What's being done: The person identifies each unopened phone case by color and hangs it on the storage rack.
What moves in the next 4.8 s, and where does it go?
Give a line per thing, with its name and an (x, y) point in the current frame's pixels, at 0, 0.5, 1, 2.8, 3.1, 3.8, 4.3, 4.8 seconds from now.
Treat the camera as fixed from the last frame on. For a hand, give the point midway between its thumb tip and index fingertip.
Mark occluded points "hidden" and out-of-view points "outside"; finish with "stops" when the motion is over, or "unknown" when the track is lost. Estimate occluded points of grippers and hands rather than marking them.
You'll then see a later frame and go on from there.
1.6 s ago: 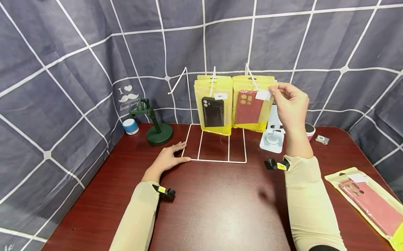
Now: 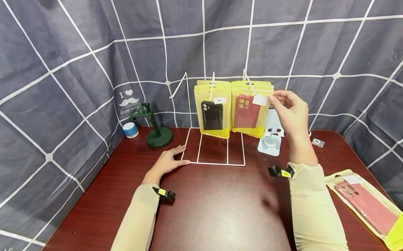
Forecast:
pink phone case in yellow packaging: (368, 207) (368, 207) (368, 207) hidden (359, 204) (352, 180) (329, 157) (290, 132)
right hand: (273, 96) (287, 109) (301, 124) unknown

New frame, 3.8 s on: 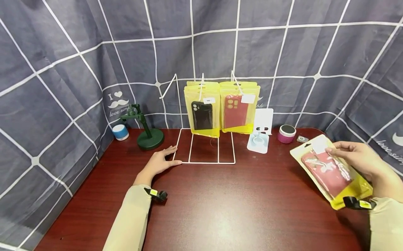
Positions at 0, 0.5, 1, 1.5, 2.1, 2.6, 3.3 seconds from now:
pink phone case in yellow packaging: (330, 172) (307, 149) (269, 126) (253, 120) (245, 118) (240, 115) (240, 114)
right hand: (328, 153) (316, 131) (280, 107) (264, 102) (256, 103) stops

